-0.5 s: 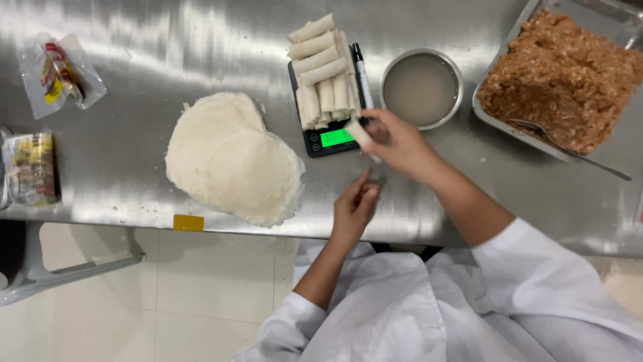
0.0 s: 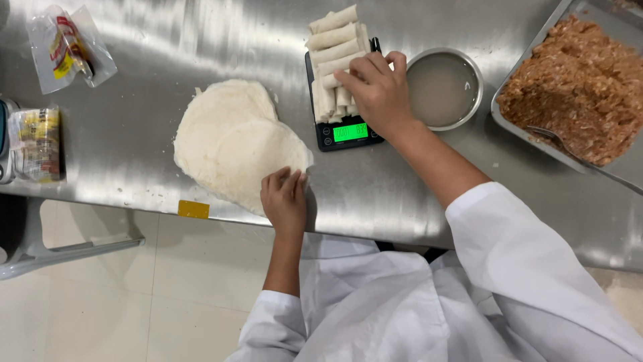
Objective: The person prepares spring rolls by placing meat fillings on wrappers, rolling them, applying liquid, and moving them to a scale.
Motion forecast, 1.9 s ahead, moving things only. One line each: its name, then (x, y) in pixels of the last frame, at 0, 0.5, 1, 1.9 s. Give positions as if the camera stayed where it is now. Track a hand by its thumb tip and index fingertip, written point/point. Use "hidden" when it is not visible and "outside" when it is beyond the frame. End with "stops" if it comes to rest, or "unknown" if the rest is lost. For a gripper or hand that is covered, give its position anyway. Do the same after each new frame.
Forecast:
thin bunch of round white wrappers: (262, 164) (429, 200) (453, 190) (452, 201)
left hand: (301, 176)/(299, 172) (383, 219)/(365, 191) (405, 217)/(402, 215) (406, 207)/(399, 205)
right hand: (360, 71)/(339, 75) (446, 202)/(443, 190) (422, 236)/(422, 221) (423, 206)/(425, 207)

